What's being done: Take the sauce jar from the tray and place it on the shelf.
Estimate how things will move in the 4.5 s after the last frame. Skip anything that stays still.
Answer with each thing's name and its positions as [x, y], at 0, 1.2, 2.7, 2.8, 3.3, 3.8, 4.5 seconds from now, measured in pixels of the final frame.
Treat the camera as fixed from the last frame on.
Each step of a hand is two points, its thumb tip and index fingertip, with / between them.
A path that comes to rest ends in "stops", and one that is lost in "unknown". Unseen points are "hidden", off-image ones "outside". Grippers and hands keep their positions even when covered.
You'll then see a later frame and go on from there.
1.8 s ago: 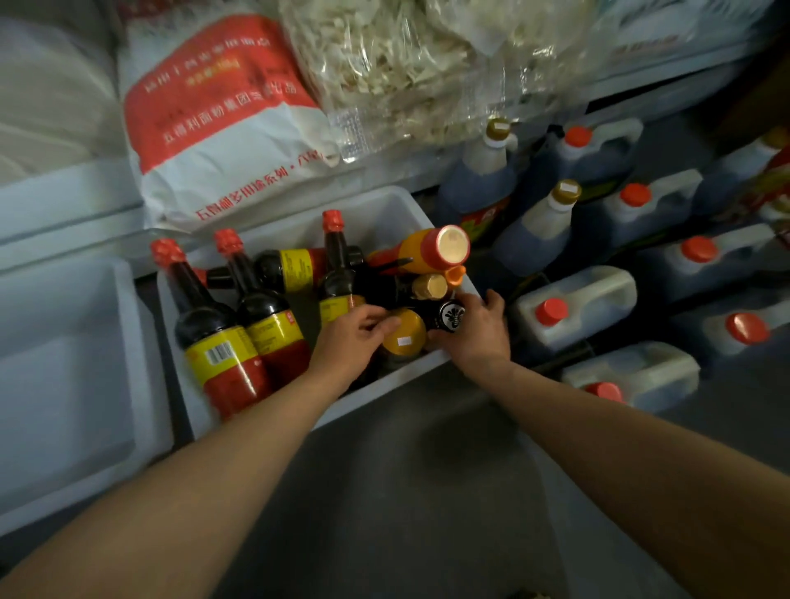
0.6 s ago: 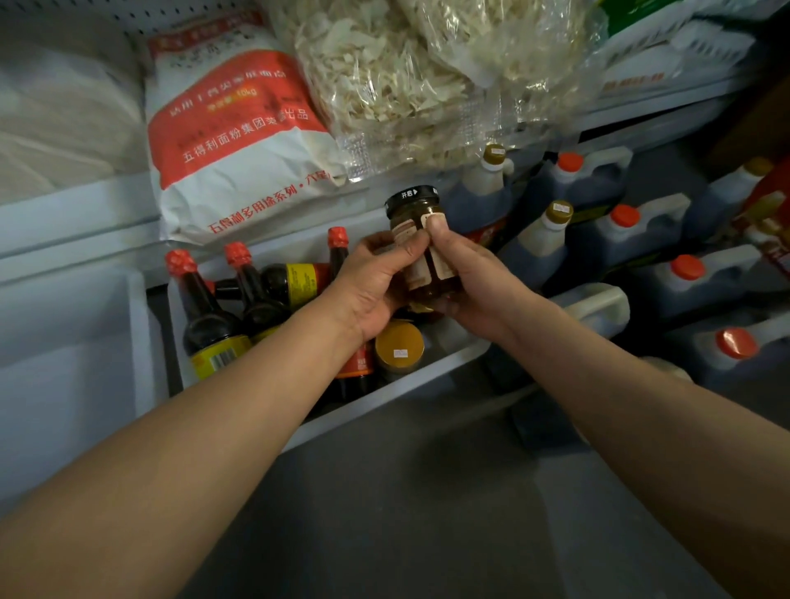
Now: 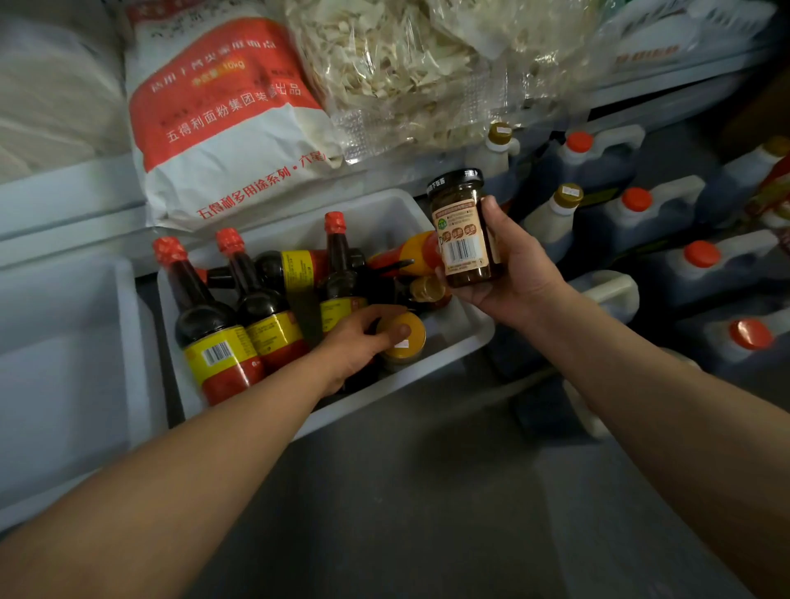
dark sauce jar with black lid: [462, 230] [477, 224] [439, 230] [436, 234] [424, 241] [436, 220] [459, 232]
sesame paste jar with gold lid and green label: [401, 340] [413, 323] [319, 251] [323, 256] [319, 277] [325, 253] [357, 267]
left hand: [409, 326]/[408, 308] [442, 331]/[403, 308] [278, 192]/[316, 222] [285, 192]/[324, 228] [278, 204]/[331, 248] [304, 196]/[343, 228] [321, 234]/[376, 255]
right hand: [483, 204]/[449, 221] [501, 199]/[459, 214] [458, 201]/[419, 218] [456, 206]/[419, 222] [441, 215]/[412, 232] [452, 194]/[420, 212] [483, 215]/[449, 227]

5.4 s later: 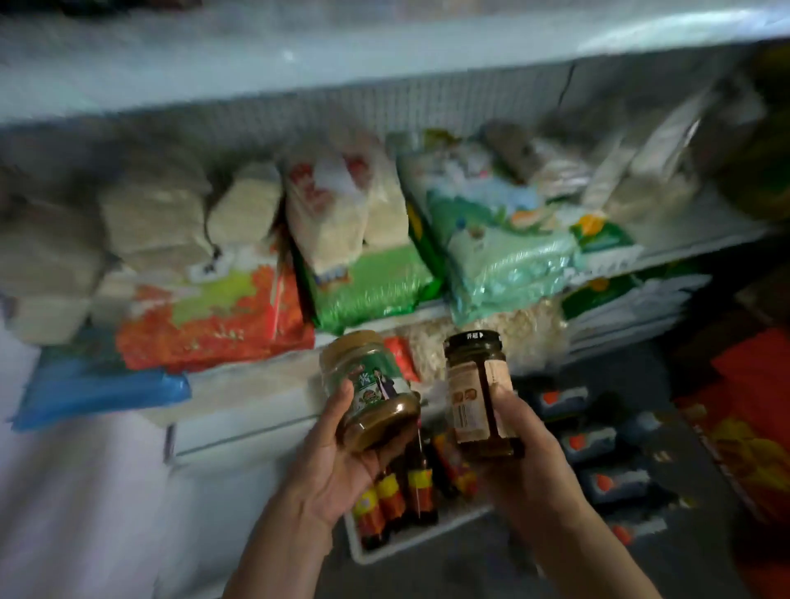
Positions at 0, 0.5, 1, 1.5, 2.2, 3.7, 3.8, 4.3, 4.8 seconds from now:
dark sauce jar with black lid: [481, 394] outside outside outside outside outside outside outside outside
sesame paste jar with gold lid and green label: [369, 389] outside outside outside outside outside outside outside hidden
left hand: [365, 392]/[390, 384] outside outside outside outside outside outside outside outside
right hand: [490, 385]/[453, 398] outside outside outside outside outside outside outside outside

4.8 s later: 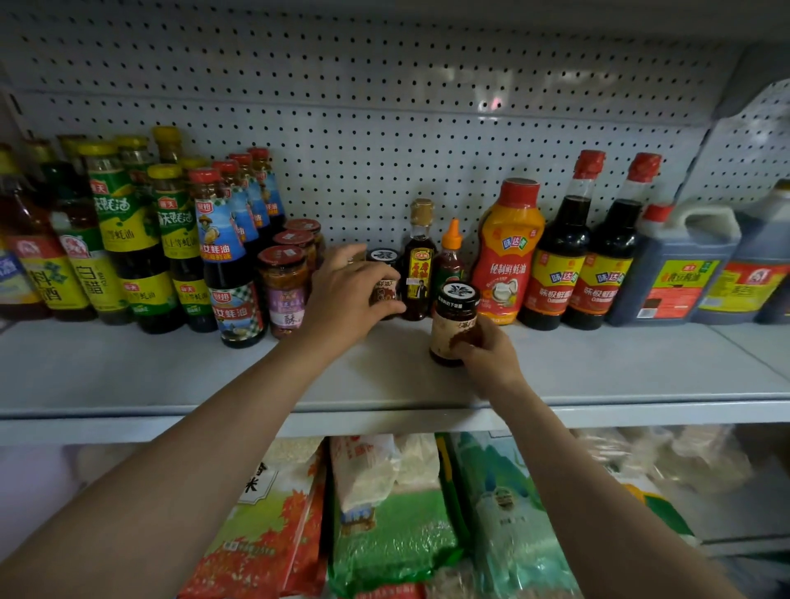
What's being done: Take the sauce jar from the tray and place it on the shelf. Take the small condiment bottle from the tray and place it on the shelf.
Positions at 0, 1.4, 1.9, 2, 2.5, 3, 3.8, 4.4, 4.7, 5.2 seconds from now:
dark sauce jar with black lid: [453, 324] [382, 305] [383, 303] [384, 302] [384, 303] [384, 303] hidden hidden hidden hidden
left hand: [402, 303]/[391, 272] [388, 295]/[375, 270] [385, 298]/[375, 270] [387, 300]/[378, 270] [396, 378]/[380, 350] [407, 540]/[391, 496] outside outside outside outside
right hand: [450, 350]/[458, 320] [391, 322]/[402, 306] [392, 321]/[401, 308] [392, 321]/[403, 309] [437, 365]/[450, 330] [466, 536]/[481, 480] outside outside outside outside

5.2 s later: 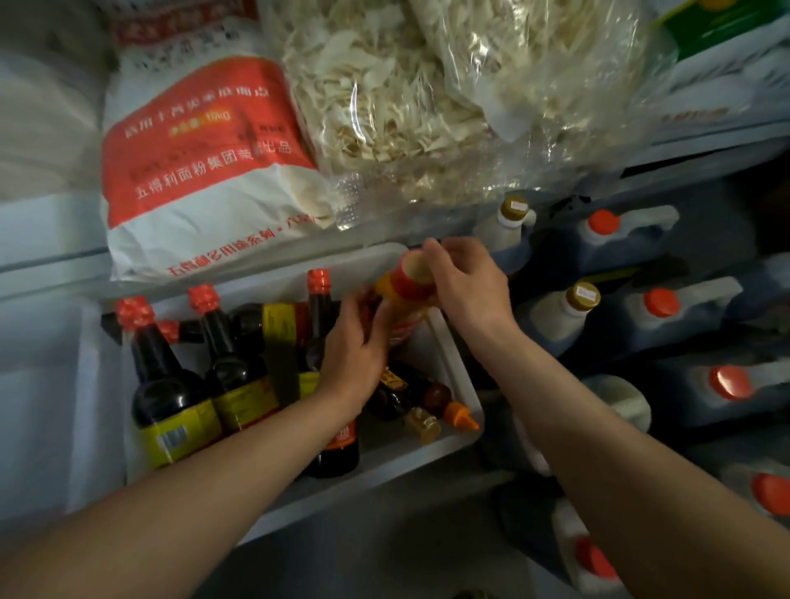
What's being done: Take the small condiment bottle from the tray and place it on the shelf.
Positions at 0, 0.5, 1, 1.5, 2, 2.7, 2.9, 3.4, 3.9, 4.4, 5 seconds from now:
slim glass bottle with gold cap and yellow label: [393, 395] [393, 395] [403, 417] [412, 398] [377, 392] [349, 371] [342, 367] [321, 343] [292, 339] hidden hidden
small chili sauce bottle with orange nozzle: [434, 398] [434, 398] [434, 398] [450, 409] [432, 423] [395, 414] [396, 407] [386, 354] [387, 367] hidden hidden
left hand: [388, 300]/[381, 286] [380, 267]/[362, 247] [428, 437]/[433, 404] [420, 409]/[430, 377] [371, 327]/[373, 313] [343, 293]/[348, 292] [336, 284]/[345, 290] [325, 270]/[340, 279] [304, 299]/[324, 311] unknown
right hand: [430, 237]/[436, 249] [407, 266]/[409, 249] [420, 355]/[430, 377] [436, 347]/[441, 373] [407, 397]/[422, 393] [396, 405]/[391, 387] [395, 378]/[395, 372] [404, 303]/[390, 309] [412, 303]/[392, 321] unknown

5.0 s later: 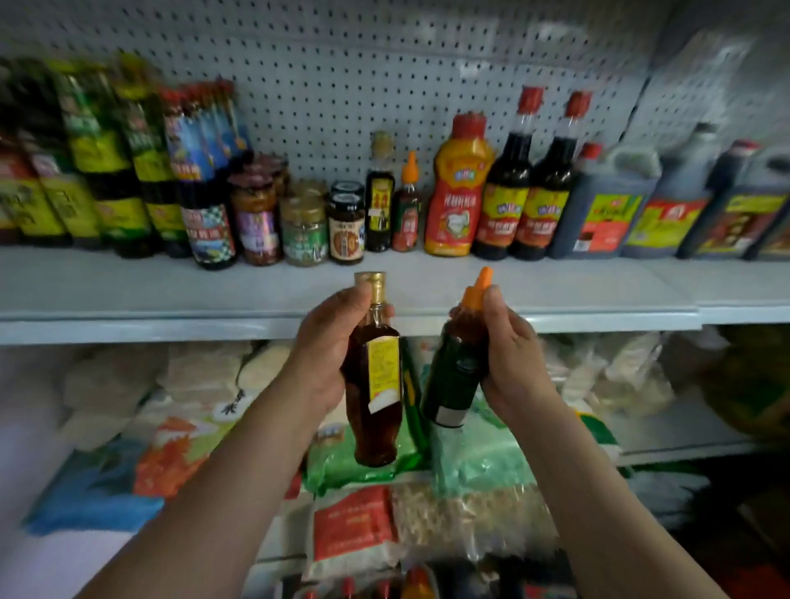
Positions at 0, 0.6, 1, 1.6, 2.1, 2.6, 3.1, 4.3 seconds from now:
slim glass bottle with gold cap and yellow label: [374, 371] [395, 214] [388, 217] [386, 217] [394, 211] [389, 206] [385, 202] [390, 218]
small chili sauce bottle with orange nozzle: [458, 357] [438, 235] [434, 236] [436, 234] [442, 235] [446, 238] [443, 234] [437, 230]
left hand: [373, 288]/[382, 302] [406, 160]/[379, 162] [419, 168]/[381, 162] [399, 220]/[384, 192] [413, 215]/[379, 189] [404, 208]/[374, 182] [398, 209]/[370, 177] [441, 194]/[432, 156]
right hand: [488, 290]/[458, 309] [450, 193]/[433, 205] [434, 216]/[431, 216] [444, 240]/[441, 230] [449, 236]/[442, 228] [435, 246]/[447, 231] [440, 241]/[449, 227] [436, 252]/[446, 233]

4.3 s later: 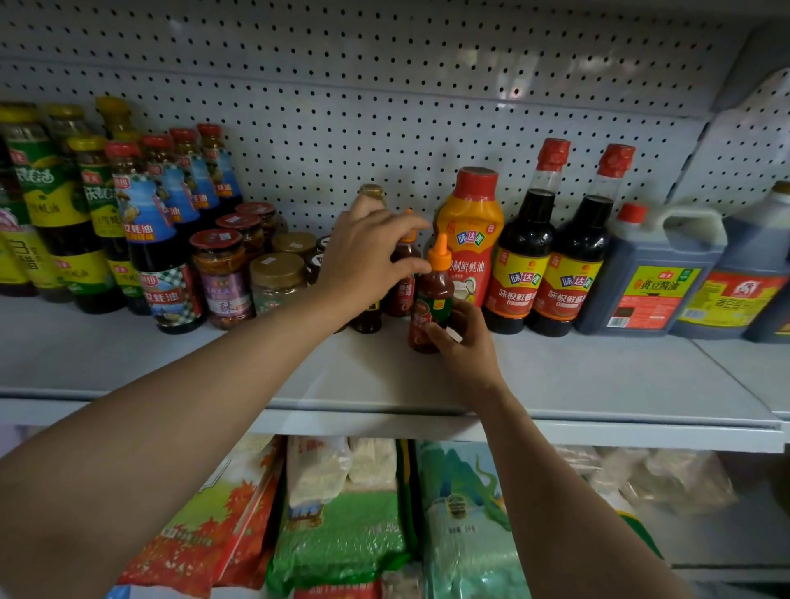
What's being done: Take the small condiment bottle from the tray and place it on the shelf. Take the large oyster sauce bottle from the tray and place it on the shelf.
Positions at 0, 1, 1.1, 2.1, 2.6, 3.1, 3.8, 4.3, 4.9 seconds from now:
small chili sauce bottle with orange nozzle: [432, 299] [407, 289] [406, 289] [407, 287] [407, 288] [405, 280] [405, 280] hidden hidden
left hand: [432, 265]/[424, 217] [417, 269]/[411, 219] [414, 267]/[410, 217] [414, 286]/[404, 225] [422, 282]/[416, 202] [316, 389]/[279, 352] outside/[265, 596] outside outside
right hand: [430, 325]/[445, 301] [408, 314]/[423, 300] [405, 312]/[422, 301] [408, 305]/[419, 303] [407, 308]/[420, 307] [406, 359]/[433, 333] outside outside outside

